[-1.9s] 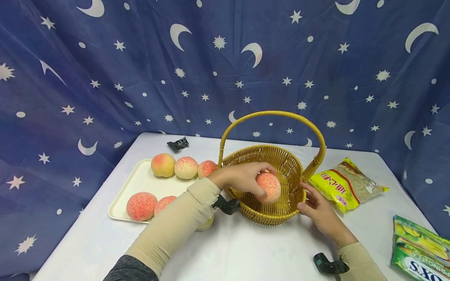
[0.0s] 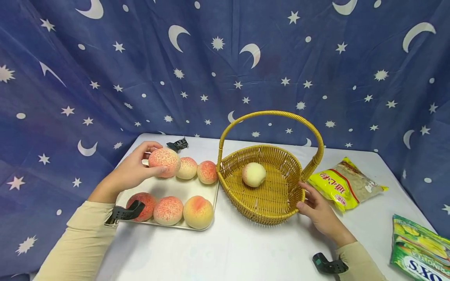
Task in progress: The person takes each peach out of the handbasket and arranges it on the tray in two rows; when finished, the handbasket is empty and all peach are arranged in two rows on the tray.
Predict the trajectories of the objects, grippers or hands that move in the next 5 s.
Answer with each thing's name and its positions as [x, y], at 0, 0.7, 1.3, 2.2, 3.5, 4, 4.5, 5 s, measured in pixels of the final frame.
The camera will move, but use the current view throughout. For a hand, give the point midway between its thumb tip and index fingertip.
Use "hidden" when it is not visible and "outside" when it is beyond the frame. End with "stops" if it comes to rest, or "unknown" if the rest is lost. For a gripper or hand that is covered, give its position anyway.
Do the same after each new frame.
pink speckled peach: [164, 162] [141, 156] [137, 160] [138, 166] [138, 167] [139, 166] stops
left hand: [163, 158] [142, 150] [138, 153] [136, 161] [137, 162] [137, 161] stops

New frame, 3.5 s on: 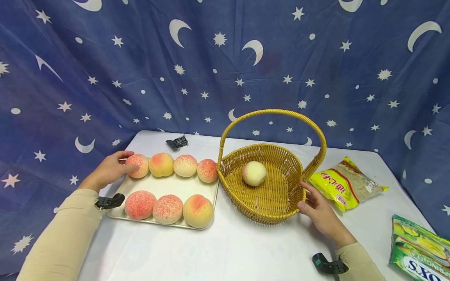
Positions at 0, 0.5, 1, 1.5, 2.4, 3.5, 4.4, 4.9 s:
left hand: [136, 160] [136, 158] [137, 157] [138, 156] [142, 150] [237, 176] [260, 167] [261, 172]

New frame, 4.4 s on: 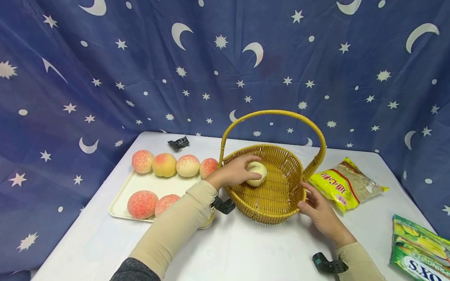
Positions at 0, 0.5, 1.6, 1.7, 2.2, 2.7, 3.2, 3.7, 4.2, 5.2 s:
pale cream peach with pink blush: [255, 173] [259, 176] [267, 189] [267, 189] [267, 189] [268, 188] [260, 183] [239, 185] [194, 172] [132, 177]
left hand: [261, 168] [262, 172] [267, 186] [268, 186] [271, 187] [271, 188] [263, 181] [242, 182] [196, 169] [132, 172]

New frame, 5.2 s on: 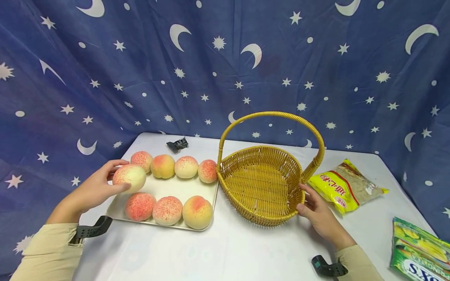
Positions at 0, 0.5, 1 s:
pale cream peach with pink blush: [129, 179] [121, 188] [121, 194]
left hand: [130, 174] [120, 183] [120, 190]

